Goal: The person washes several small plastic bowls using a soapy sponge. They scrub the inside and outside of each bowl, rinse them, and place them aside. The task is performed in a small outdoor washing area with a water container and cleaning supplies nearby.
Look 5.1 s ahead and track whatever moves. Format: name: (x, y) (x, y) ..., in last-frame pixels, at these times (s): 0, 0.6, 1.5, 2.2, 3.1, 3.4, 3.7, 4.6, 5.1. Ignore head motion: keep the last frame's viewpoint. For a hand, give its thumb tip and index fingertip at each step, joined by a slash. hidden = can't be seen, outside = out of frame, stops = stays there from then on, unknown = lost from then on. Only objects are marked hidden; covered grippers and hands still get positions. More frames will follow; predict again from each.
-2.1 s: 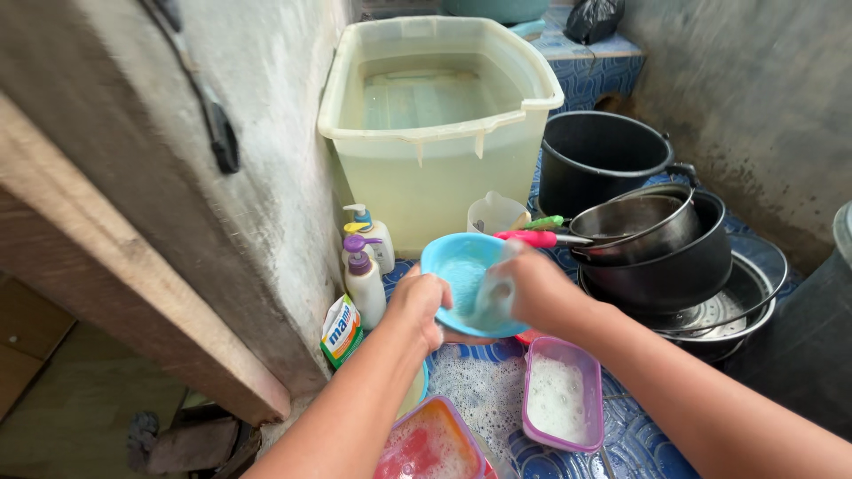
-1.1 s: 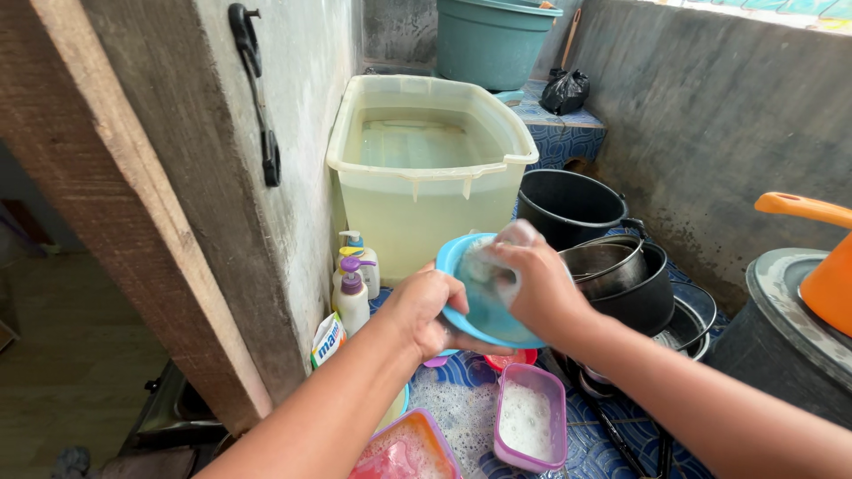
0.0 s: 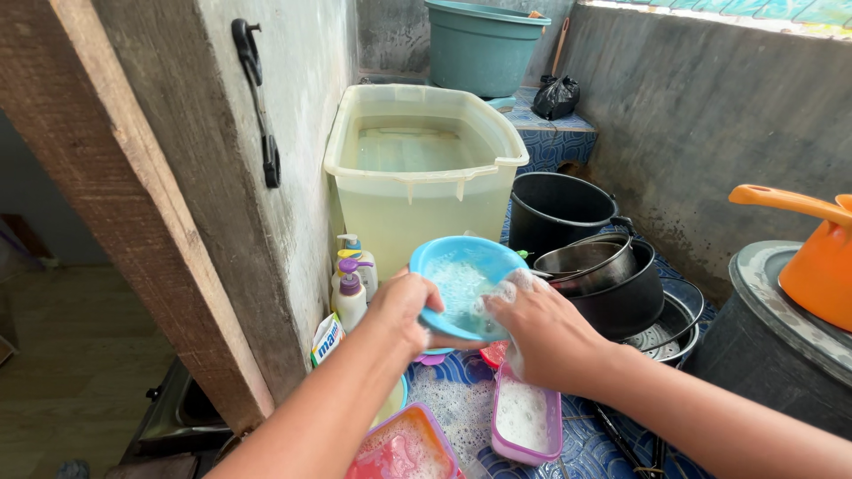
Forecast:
light blue plastic bowl: (467, 287) (466, 285) (458, 289) (456, 291) (477, 300) (461, 308) (465, 314) (489, 333) (505, 331)
soapy green sponge: (503, 301) (458, 323) (468, 329) (468, 319) (472, 332) (488, 321) (470, 346) (489, 329) (485, 336)
left hand: (440, 306)/(446, 266) (437, 303)/(437, 260) (430, 294)/(435, 262) (430, 294)/(435, 267) (440, 301)/(425, 271) (427, 305)/(427, 277) (429, 316)/(430, 286) (463, 331)/(482, 310) (470, 327)/(492, 291)
right hand: (509, 350)/(485, 300) (483, 373)/(458, 317) (479, 357)/(454, 322) (480, 354)/(452, 321) (484, 376)/(461, 336) (496, 365)/(463, 337) (483, 381)/(449, 345) (496, 330)/(480, 304) (478, 348)/(469, 330)

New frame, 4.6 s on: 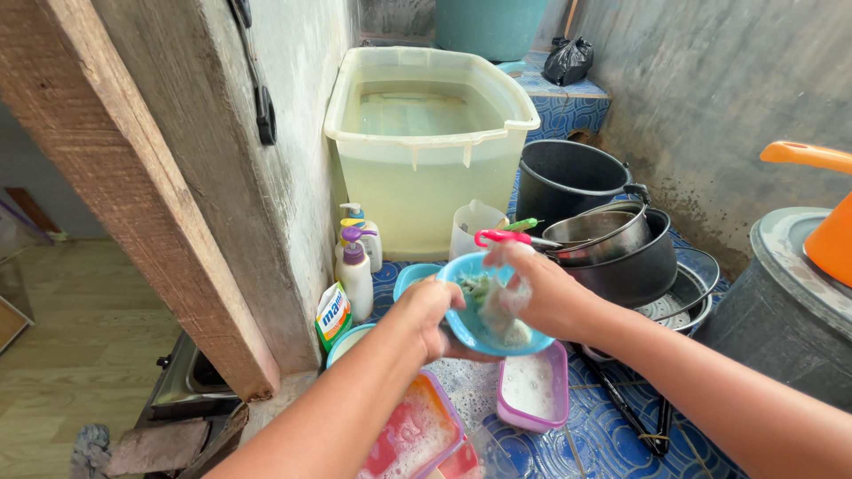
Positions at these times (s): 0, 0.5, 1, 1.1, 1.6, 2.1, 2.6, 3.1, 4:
light blue plastic bowl: (494, 305) (511, 303) (483, 294) (477, 293) (485, 289) (498, 306) (505, 309) (497, 307) (478, 300)
soapy green sponge: (494, 301) (490, 308) (473, 309) (491, 292) (507, 274) (502, 280) (490, 288) (480, 323) (497, 324)
left hand: (467, 303)/(487, 282) (474, 299)/(498, 262) (442, 303)/(463, 263) (442, 301)/(459, 264) (449, 294)/(473, 258) (465, 308)/(488, 265) (463, 308)/(489, 260) (453, 308)/(480, 260) (439, 301)/(456, 257)
right hand: (502, 302)/(485, 275) (482, 320)/(473, 301) (487, 335)/(470, 310) (505, 313)/(484, 292) (513, 302)/(500, 273) (513, 307)/(494, 277) (491, 317)/(477, 296) (485, 338)/(471, 316) (497, 337)/(483, 317)

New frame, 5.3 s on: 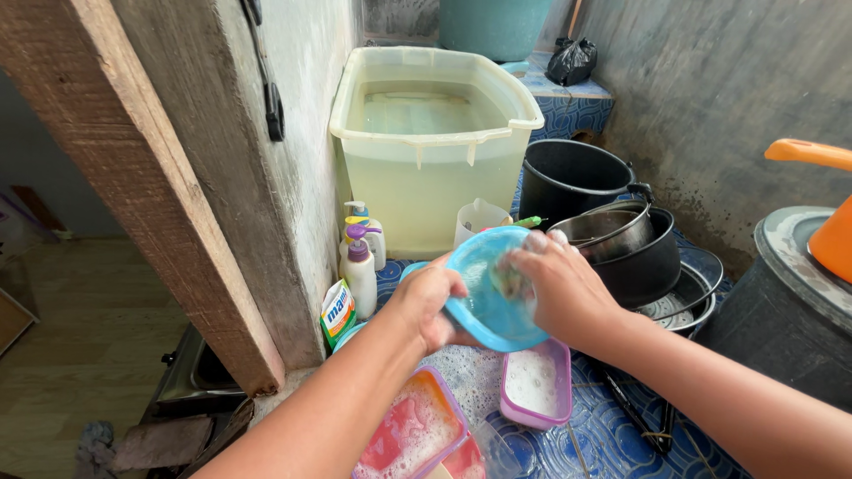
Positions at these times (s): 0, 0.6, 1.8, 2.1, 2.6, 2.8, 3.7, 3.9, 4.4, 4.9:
light blue plastic bowl: (499, 289) (514, 294) (508, 295) (498, 292) (488, 268) (472, 261) (475, 266) (513, 292) (513, 295) (499, 285)
soapy green sponge: (513, 277) (490, 307) (489, 290) (515, 283) (479, 304) (460, 300) (483, 280) (493, 276) (492, 302) (497, 313)
left hand: (463, 293)/(484, 249) (472, 293)/(498, 241) (456, 297)/(483, 255) (459, 297)/(481, 248) (448, 277)/(447, 250) (436, 251)/(453, 252) (435, 256)/(442, 247) (476, 263)/(487, 255) (474, 269)/(489, 246) (458, 267)/(470, 243)
right hand: (524, 294)/(497, 268) (501, 320)/(484, 301) (498, 314)/(474, 280) (527, 299)/(506, 269) (481, 337)/(468, 292) (490, 352)/(458, 284) (514, 306)/(491, 296) (496, 303)/(483, 286) (489, 312)/(482, 292) (493, 327)/(482, 303)

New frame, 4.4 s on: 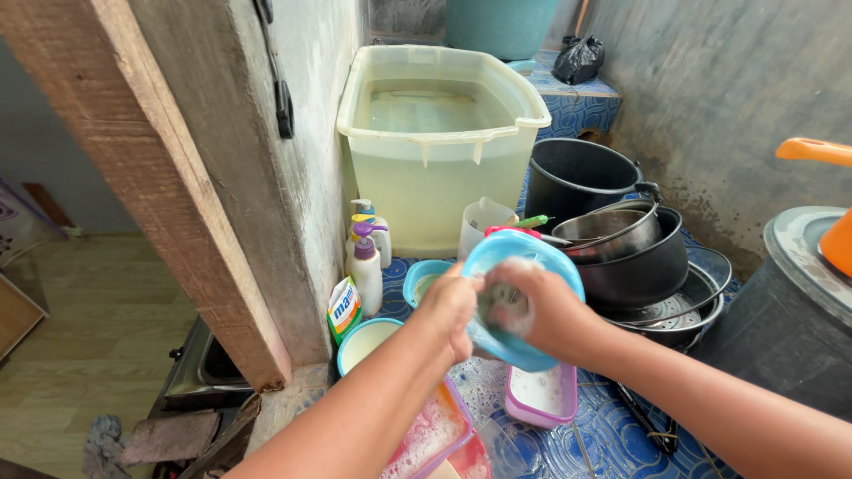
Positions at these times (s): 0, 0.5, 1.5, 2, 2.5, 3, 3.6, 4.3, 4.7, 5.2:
light blue plastic bowl: (523, 298) (508, 288) (507, 310) (526, 315) (517, 328) (522, 303) (525, 313) (518, 327) (471, 259) (517, 322)
soapy green sponge: (502, 305) (507, 316) (550, 240) (537, 242) (519, 250) (502, 242) (530, 240) (519, 251) (487, 271) (509, 251)
left hand: (483, 272)/(499, 248) (468, 269)/(479, 245) (505, 254)/(507, 268) (495, 230)/(512, 282) (476, 225)/(513, 246) (448, 214)/(495, 212) (478, 235)/(511, 240) (493, 242)/(523, 254) (426, 250)/(455, 232) (468, 232)/(493, 231)
right hand: (499, 316)/(492, 294) (503, 330)/(492, 306) (531, 249)/(526, 223) (533, 236)/(508, 231) (507, 258)/(493, 232) (544, 225)/(536, 205) (529, 235)/(515, 233) (518, 253)/(507, 230) (490, 290)/(473, 254) (503, 256)/(493, 234)

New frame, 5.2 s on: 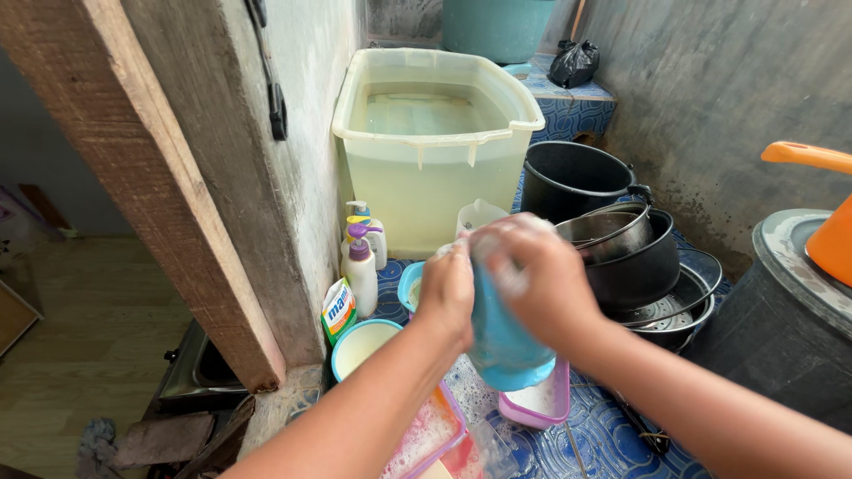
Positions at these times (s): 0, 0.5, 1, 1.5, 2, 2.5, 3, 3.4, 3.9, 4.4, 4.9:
light blue plastic bowl: (507, 319) (501, 293) (459, 253) (497, 304) (485, 316) (530, 285) (531, 282) (522, 256) (531, 298) (531, 288) (526, 282)
soapy green sponge: (495, 250) (511, 224) (466, 267) (497, 230) (507, 244) (548, 217) (556, 215) (577, 254) (557, 230) (553, 223) (560, 229)
left hand: (457, 233)/(482, 231) (435, 230)/(470, 235) (409, 238)/(437, 219) (458, 207)/(484, 231) (483, 218)/(482, 252) (494, 250)/(505, 251) (495, 250)/(503, 263) (475, 230)/(486, 233) (494, 265)/(513, 259) (485, 247)/(506, 263) (478, 239)/(503, 254)
right hand: (489, 255)/(480, 234) (516, 230)/(509, 218) (480, 291)/(459, 253) (505, 235)/(504, 224) (497, 248)/(503, 233) (530, 225)/(525, 216) (547, 220)/(534, 215) (574, 227)/(556, 227) (544, 234)/(533, 225) (547, 230)/(532, 215) (552, 221)/(538, 218)

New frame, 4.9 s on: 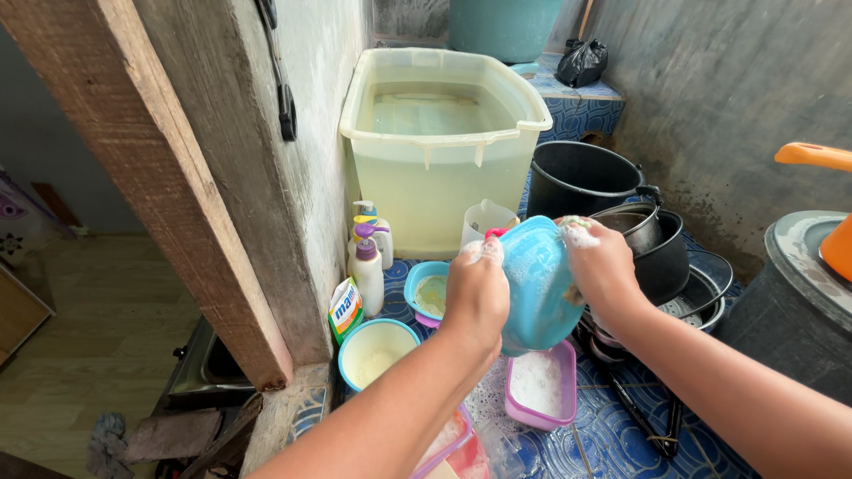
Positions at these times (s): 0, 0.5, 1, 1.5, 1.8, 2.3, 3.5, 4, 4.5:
light blue plastic bowl: (538, 286) (544, 285) (509, 263) (524, 317) (492, 285) (501, 333) (518, 321) (442, 249) (393, 343)
soapy green sponge: (574, 232) (578, 232) (496, 277) (510, 245) (502, 255) (507, 266) (528, 246) (524, 266) (539, 338)
left hand: (488, 241)/(513, 257) (495, 242)/(521, 256) (458, 261)/(482, 244) (458, 248)/(482, 254) (428, 233)/(450, 239) (473, 237)/(494, 261) (473, 240)/(494, 274) (407, 188)/(421, 198) (409, 335)/(413, 330)
right hand: (565, 224)/(551, 220) (569, 224)/(553, 224) (498, 302)/(475, 263) (504, 258)/(496, 242) (504, 271)/(497, 242) (500, 272)/(499, 252) (518, 248)/(513, 244) (521, 276)/(520, 249) (534, 349)/(538, 337)

